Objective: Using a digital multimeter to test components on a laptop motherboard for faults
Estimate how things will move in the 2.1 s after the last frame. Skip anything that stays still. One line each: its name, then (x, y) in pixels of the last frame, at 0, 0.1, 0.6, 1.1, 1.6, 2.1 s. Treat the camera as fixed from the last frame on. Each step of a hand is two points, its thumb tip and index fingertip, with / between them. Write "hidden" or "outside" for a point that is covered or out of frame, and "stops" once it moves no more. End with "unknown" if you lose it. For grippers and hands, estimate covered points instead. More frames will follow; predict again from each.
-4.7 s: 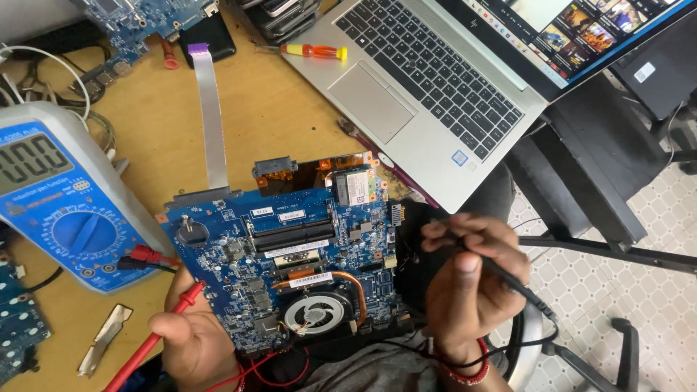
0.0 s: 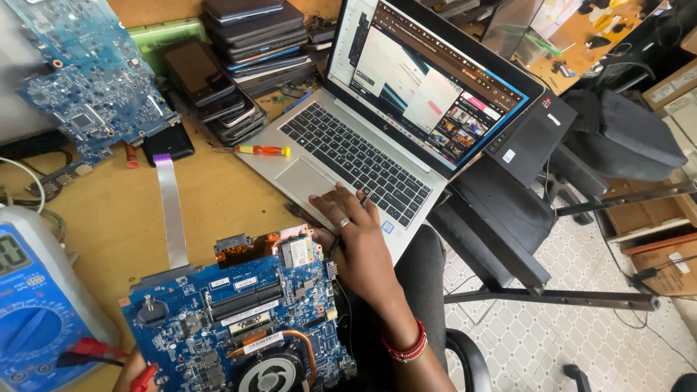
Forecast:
red multimeter probe: hidden (141, 380) (147, 367) (147, 370) outside outside
black multimeter probe: (340, 237) (340, 236) (340, 235) (368, 239) (376, 312) (381, 328)
right hand: (314, 230)/(313, 197) (315, 229)/(314, 198) (319, 222)/(311, 198) (346, 222)/(332, 199) (347, 298)/(330, 280) (342, 322)/(332, 301)

